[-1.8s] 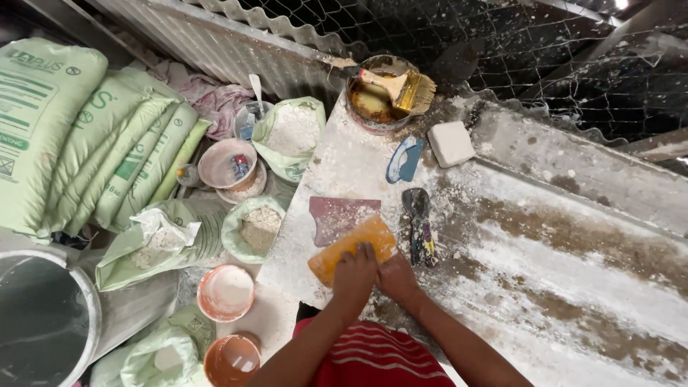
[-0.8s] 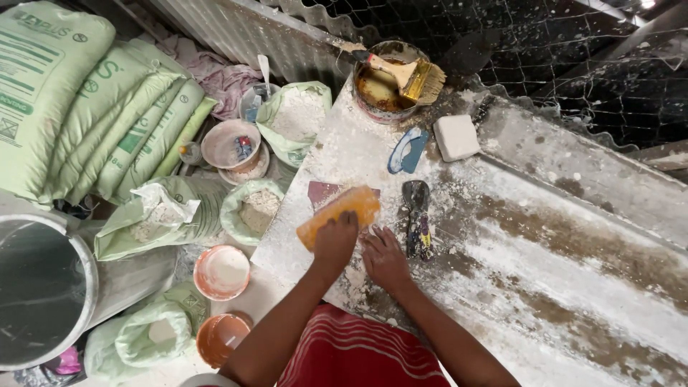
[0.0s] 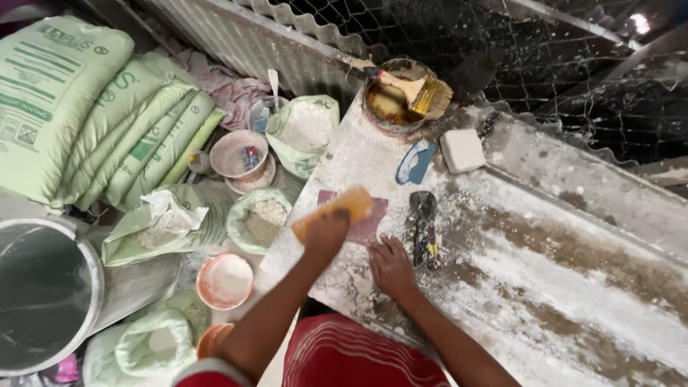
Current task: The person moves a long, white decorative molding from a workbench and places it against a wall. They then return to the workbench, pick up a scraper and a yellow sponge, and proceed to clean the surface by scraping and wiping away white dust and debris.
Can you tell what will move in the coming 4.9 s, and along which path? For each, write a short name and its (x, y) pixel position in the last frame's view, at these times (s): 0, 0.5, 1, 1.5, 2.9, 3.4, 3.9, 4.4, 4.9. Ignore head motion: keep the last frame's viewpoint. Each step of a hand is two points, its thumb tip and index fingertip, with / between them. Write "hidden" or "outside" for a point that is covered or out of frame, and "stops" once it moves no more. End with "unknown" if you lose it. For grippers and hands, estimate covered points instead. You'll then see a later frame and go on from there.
orange plastic scraper: (332, 215) (339, 242) (314, 199) (307, 229) (364, 267) (366, 257) (368, 254) (365, 232) (365, 232)
left hand: (341, 224)/(343, 216) (342, 239)/(343, 229) (308, 218)/(309, 203) (298, 249)/(303, 228) (361, 287)/(372, 267) (361, 275)/(366, 256) (367, 264)/(367, 251) (363, 250)/(362, 242) (362, 247)/(364, 235)
right hand: (372, 258)/(371, 246) (372, 258)/(373, 250) (360, 246)/(367, 217) (351, 243)/(357, 218) (364, 286)/(365, 269) (358, 283)/(363, 275) (360, 282)/(364, 272) (360, 281)/(359, 270) (359, 281)/(357, 267)

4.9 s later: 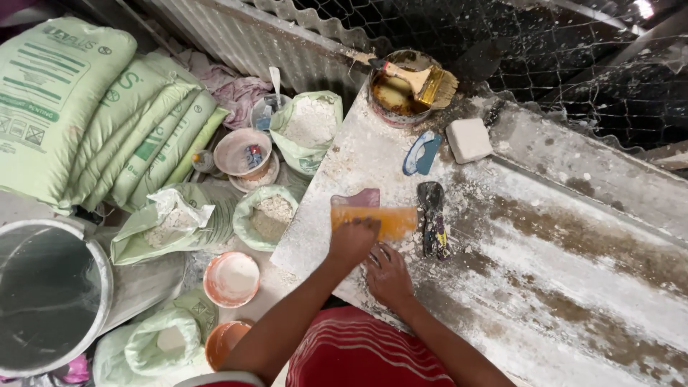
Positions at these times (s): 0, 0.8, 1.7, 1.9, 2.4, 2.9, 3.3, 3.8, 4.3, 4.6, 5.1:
orange plastic scraper: (374, 223) (371, 227) (380, 197) (336, 165) (294, 195) (328, 246) (340, 237) (330, 230) (350, 239) (344, 237) (354, 227)
maroon flat scraper: (356, 201) (355, 203) (363, 230) (360, 213) (352, 232) (371, 237) (374, 235) (378, 217) (368, 234) stops
left hand: (371, 238)/(372, 226) (365, 236)/(370, 222) (362, 213)/(374, 195) (325, 194)/(331, 172) (297, 214)/(292, 204) (321, 246)/(318, 223) (339, 237)/(331, 217) (329, 228)/(319, 208) (363, 249)/(361, 237) (362, 244)/(357, 240) (373, 243)/(361, 236)
right hand: (369, 271)/(366, 258) (367, 272)/(363, 255) (365, 264)/(362, 248) (358, 250)/(364, 225) (345, 239)/(358, 215) (387, 237)/(395, 223) (394, 236)/(393, 226) (401, 230)/(406, 220) (382, 237)/(390, 232) (377, 242)/(385, 238) (377, 244)/(384, 238)

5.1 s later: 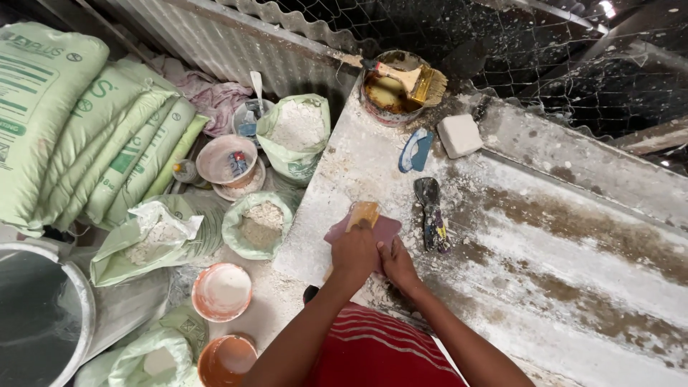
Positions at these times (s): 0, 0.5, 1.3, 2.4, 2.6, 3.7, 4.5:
orange plastic scraper: (358, 228) (359, 230) (339, 237) (362, 265) (363, 266) (342, 239) (334, 221)
maroon flat scraper: (369, 234) (353, 236) (366, 225) (348, 234) (348, 233) (347, 223) (360, 232)
left hand: (378, 243)/(366, 236) (380, 244)/(366, 233) (339, 263)/(333, 240) (374, 278)/(373, 257) (375, 277)/(374, 257) (357, 248)/(355, 230) (345, 233)/(344, 221)
right hand: (379, 243)/(384, 237) (369, 259)/(376, 241) (381, 234)/(382, 230) (380, 262)/(378, 254) (379, 262)/(378, 252) (371, 261)/(373, 251) (372, 258)/(372, 249)

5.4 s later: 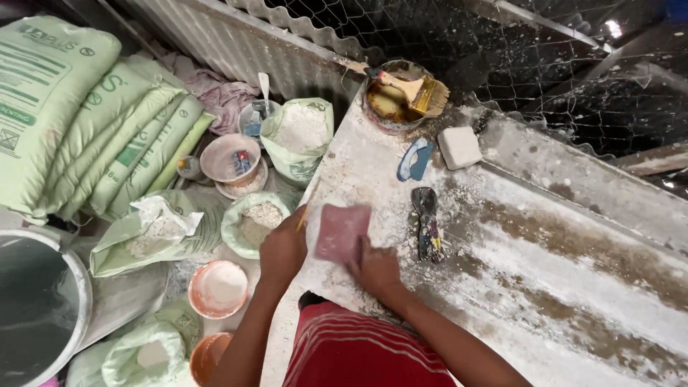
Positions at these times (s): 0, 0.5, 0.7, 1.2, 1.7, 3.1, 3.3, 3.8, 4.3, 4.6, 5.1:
orange plastic scraper: (302, 219) (306, 226) (332, 222) (342, 234) (342, 228) (289, 230) (298, 229) (303, 188) (315, 92) (321, 119) (345, 126)
maroon flat scraper: (343, 233) (352, 238) (358, 220) (333, 221) (336, 223) (353, 146) (342, 147) (362, 134) (401, 189) (408, 187) (423, 186)
left hand: (305, 227)/(307, 209) (305, 248)/(302, 232) (322, 251)/(325, 232) (356, 242)/(352, 228) (357, 233)/(355, 227) (287, 251)/(291, 230) (294, 252)/(301, 228) (286, 205)/(297, 195) (321, 95)/(330, 96) (326, 118)/(330, 121) (342, 135)/(355, 133)
right hand: (348, 260)/(363, 236) (366, 218)/(370, 221) (380, 223)/(377, 229) (361, 256)/(360, 258) (362, 250)/(361, 255) (368, 161)/(371, 159) (360, 174)/(359, 166) (378, 160)/(382, 147) (405, 213)/(418, 204) (407, 211)/(417, 206) (419, 205)/(428, 201)

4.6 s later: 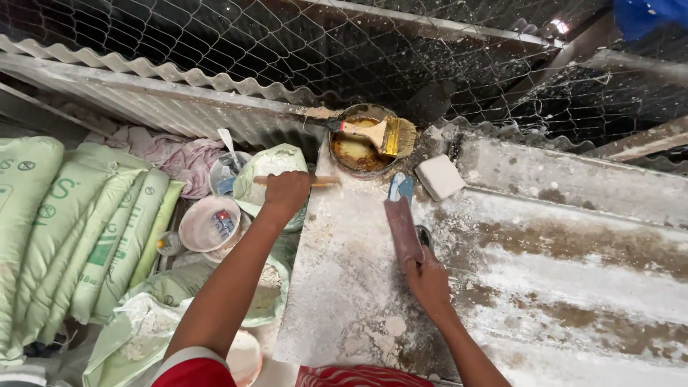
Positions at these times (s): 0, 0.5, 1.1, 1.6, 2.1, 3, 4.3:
orange plastic scraper: (297, 181) (323, 186) (346, 204) (346, 222) (369, 191) (348, 227) (331, 224)
maroon flat scraper: (403, 231) (419, 229) (420, 231) (426, 238) (431, 245) (434, 247) (370, 210)
curved blue plaster-coated scraper: (396, 186) (396, 186) (396, 186) (396, 186) (414, 190) (433, 224) (433, 224)
left hand: (301, 180)/(306, 180) (323, 197)/(335, 190) (346, 203)/(355, 205) (344, 220)/(355, 222) (380, 194)/(382, 192) (348, 233)/(358, 234) (333, 235)/(337, 236)
right hand: (409, 259)/(417, 248) (419, 252)/(428, 242) (422, 256)/(435, 241) (429, 264)/(441, 250) (435, 273)/(445, 258) (435, 275)/(442, 267) (396, 232)/(397, 221)

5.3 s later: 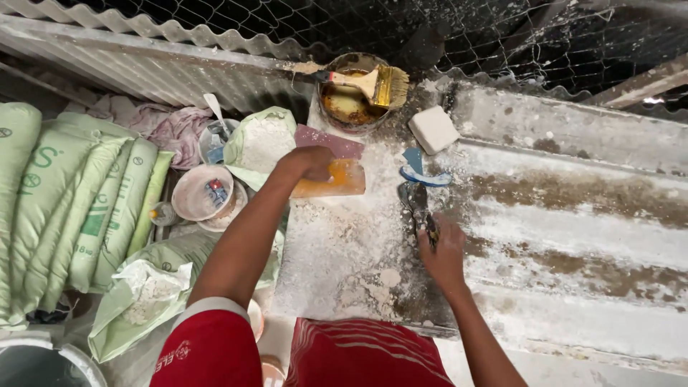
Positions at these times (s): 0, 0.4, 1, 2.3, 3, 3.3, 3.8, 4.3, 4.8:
orange plastic scraper: (328, 178) (333, 187) (317, 180) (447, 323) (440, 338) (463, 357) (451, 340) (426, 329) (403, 312)
bunch of dark putty knives: (419, 215) (415, 215) (453, 245) (495, 231) (494, 233) (496, 234) (499, 237) stops
left hand: (330, 180)/(332, 172) (339, 187)/(340, 179) (314, 190)/(328, 168) (464, 330)/(454, 307) (463, 352)/(455, 325) (478, 362)/(472, 339) (464, 343)/(458, 322) (438, 330)/(434, 310) (419, 313)/(414, 299)
right hand: (421, 232)/(430, 215) (416, 235)/(431, 218) (451, 267)/(467, 254) (488, 242)/(486, 230) (490, 249)/(489, 235) (491, 249)/(491, 232) (492, 252)/(492, 237) stops

